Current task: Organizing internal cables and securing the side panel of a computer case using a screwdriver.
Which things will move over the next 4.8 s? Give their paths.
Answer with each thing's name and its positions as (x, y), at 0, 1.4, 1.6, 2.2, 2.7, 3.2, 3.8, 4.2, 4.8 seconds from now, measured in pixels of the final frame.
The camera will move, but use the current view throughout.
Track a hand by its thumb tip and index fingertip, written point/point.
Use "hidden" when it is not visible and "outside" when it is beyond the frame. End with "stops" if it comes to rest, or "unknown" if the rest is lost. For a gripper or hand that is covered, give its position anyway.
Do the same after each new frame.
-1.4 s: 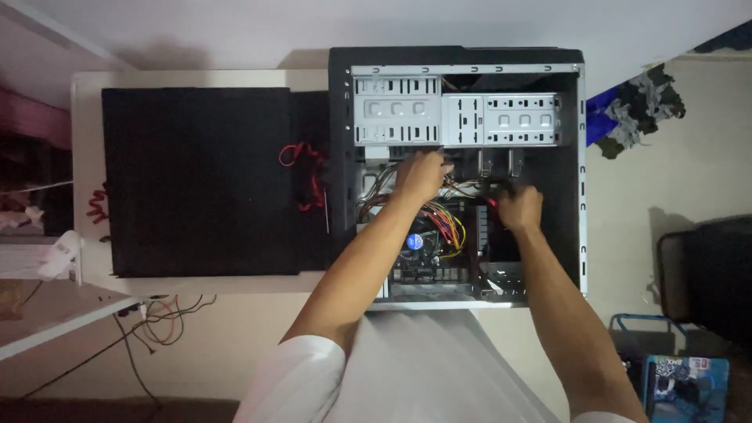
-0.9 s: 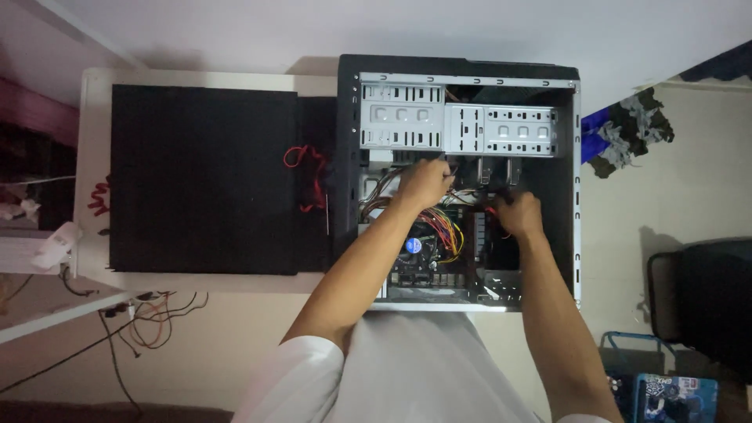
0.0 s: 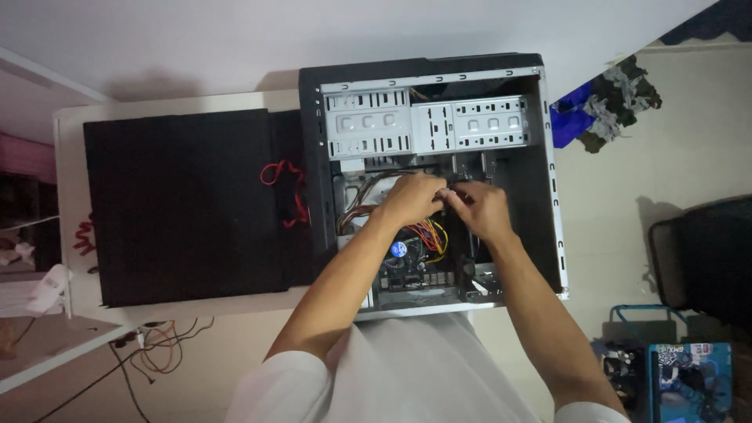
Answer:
yellow and black drive power cable: (374, 183) (367, 188) (368, 185) (378, 182) (381, 182) (388, 179) stops
left hand: (440, 205)/(441, 200) (435, 198)/(432, 191) (434, 195)/(433, 186) (435, 197)/(436, 191) (441, 201)/(441, 181) stops
right hand: (444, 194)/(451, 190) (466, 199)/(469, 202) (467, 201)/(466, 200) (461, 199)/(459, 200) stops

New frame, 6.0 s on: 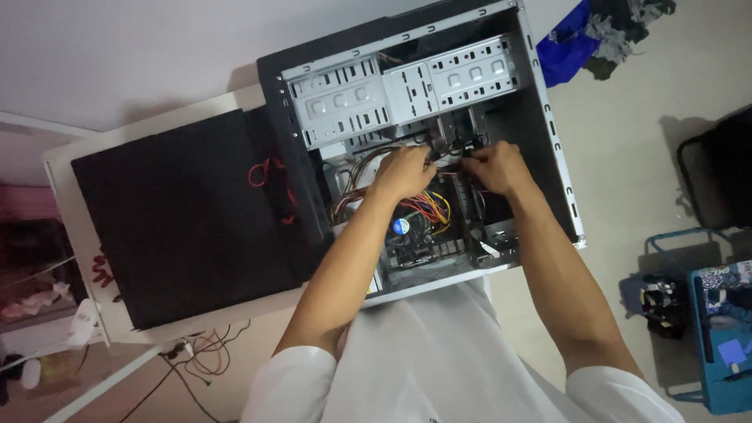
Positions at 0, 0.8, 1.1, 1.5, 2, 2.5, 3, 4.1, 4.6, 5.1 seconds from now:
yellow and black drive power cable: (371, 155) (386, 149) (390, 149) (384, 151) (385, 151) (381, 149) (378, 149) (374, 151) (358, 166) (412, 154)
left hand: (435, 169)/(430, 166) (430, 172)/(438, 153) (434, 176)/(436, 156) (433, 176)/(435, 157) (432, 175)/(435, 156) (432, 172)/(435, 156) (430, 171)/(437, 156) (428, 170)/(429, 159) (410, 162)/(412, 155) (401, 150)/(408, 139)
right hand: (462, 164)/(467, 162) (457, 157)/(458, 159) (454, 158)/(455, 158) (450, 158)/(452, 160) (453, 157)/(454, 157) (455, 158)/(456, 158) (456, 155)/(460, 156) (452, 155)/(455, 151) (456, 155)/(470, 155) (456, 155)/(468, 155)

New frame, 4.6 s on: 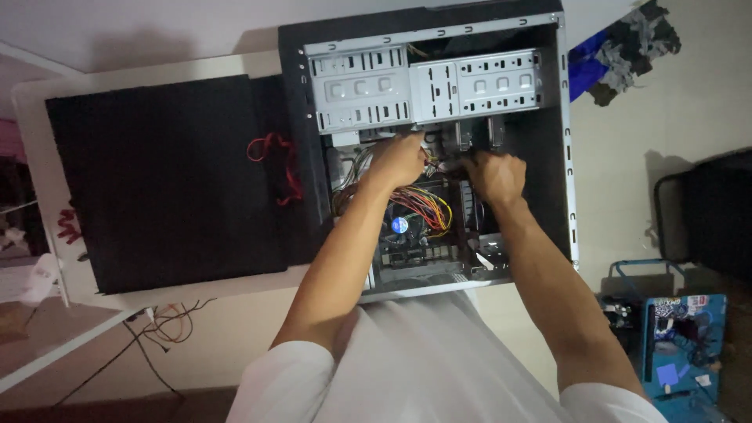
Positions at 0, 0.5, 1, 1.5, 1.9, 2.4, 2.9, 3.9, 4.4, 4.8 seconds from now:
red SATA data cable: (280, 160) (280, 160) (280, 160) (285, 160) (288, 161) (283, 163) (312, 182) (395, 246) (443, 206) (438, 191)
yellow and black drive power cable: (367, 159) (424, 156) (425, 155) (395, 145) stops
left hand: (422, 164)/(423, 156) (415, 150)/(421, 140) (415, 148)/(422, 146) (265, 131)/(288, 121) (271, 152)/(263, 146) (270, 157)/(264, 153) (339, 224)/(341, 232) (397, 224)/(407, 199) (393, 236)/(379, 228) (395, 207)/(384, 214)
right hand: (465, 162)/(477, 165) (465, 163)/(477, 164) (465, 163)/(479, 166) (466, 160)/(482, 166) (472, 162)/(479, 163) (468, 168)/(476, 168) (396, 207)/(376, 190) (441, 290)/(445, 284) (525, 145)/(534, 155) (477, 166)/(486, 162)

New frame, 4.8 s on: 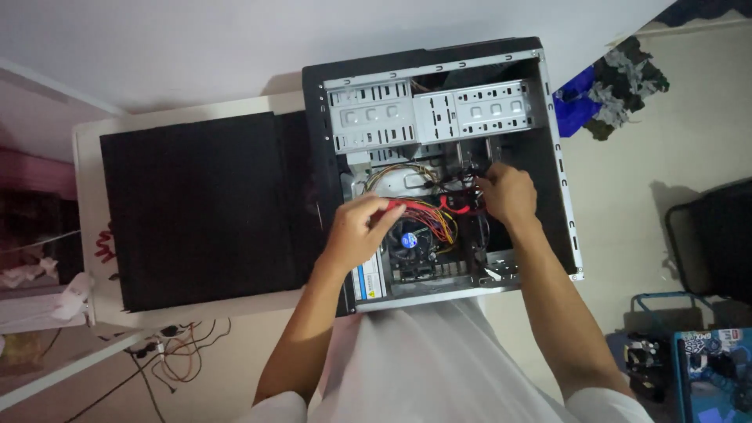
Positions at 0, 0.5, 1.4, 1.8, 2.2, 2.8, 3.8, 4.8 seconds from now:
red SATA data cable: (444, 204) (429, 184) (429, 182) (430, 185) (440, 201) (440, 198) (436, 183) (429, 178)
left hand: (404, 209)/(394, 216) (387, 180)/(389, 181) (391, 181)/(394, 180) (379, 183)/(382, 190) (377, 189)/(370, 220) (375, 186)/(367, 217) (392, 184)/(390, 183) (390, 181)/(390, 177)
right hand: (479, 183)/(488, 180) (470, 186)/(473, 182) (466, 186)/(467, 183) (468, 184)/(474, 179) (486, 175)/(498, 183) (482, 178)/(488, 178) (463, 191)/(471, 191) (464, 186)/(469, 185)

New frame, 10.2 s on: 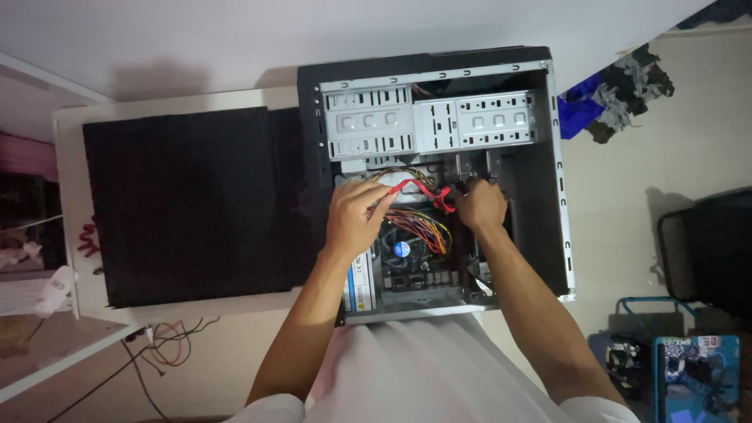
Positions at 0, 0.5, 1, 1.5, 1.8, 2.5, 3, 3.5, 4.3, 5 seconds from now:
red SATA data cable: (430, 193) (430, 194) (431, 195) (426, 192) (429, 195) (431, 197) (431, 196) (431, 198) (440, 206) (475, 192)
red SATA data cable: hidden hidden hidden hidden (486, 219) (486, 221) (486, 221) (488, 222) (506, 210) (506, 210)
left hand: (396, 195)/(395, 190) (394, 196)/(395, 191) (395, 196)/(396, 192) (393, 195)/(394, 190) (395, 196)/(396, 192) (395, 198)/(395, 193) (395, 196)/(396, 192) (396, 197)/(393, 192) (423, 215)/(416, 217) (442, 213)/(440, 218)
right hand: (456, 192)/(465, 193) (459, 195)/(465, 194) (456, 194)/(461, 192) (483, 201)/(486, 200) (480, 193)/(492, 190) (486, 190)/(492, 192) (490, 188)/(492, 196) (492, 191)/(496, 198) (401, 260)/(401, 252) (496, 222)/(503, 223)

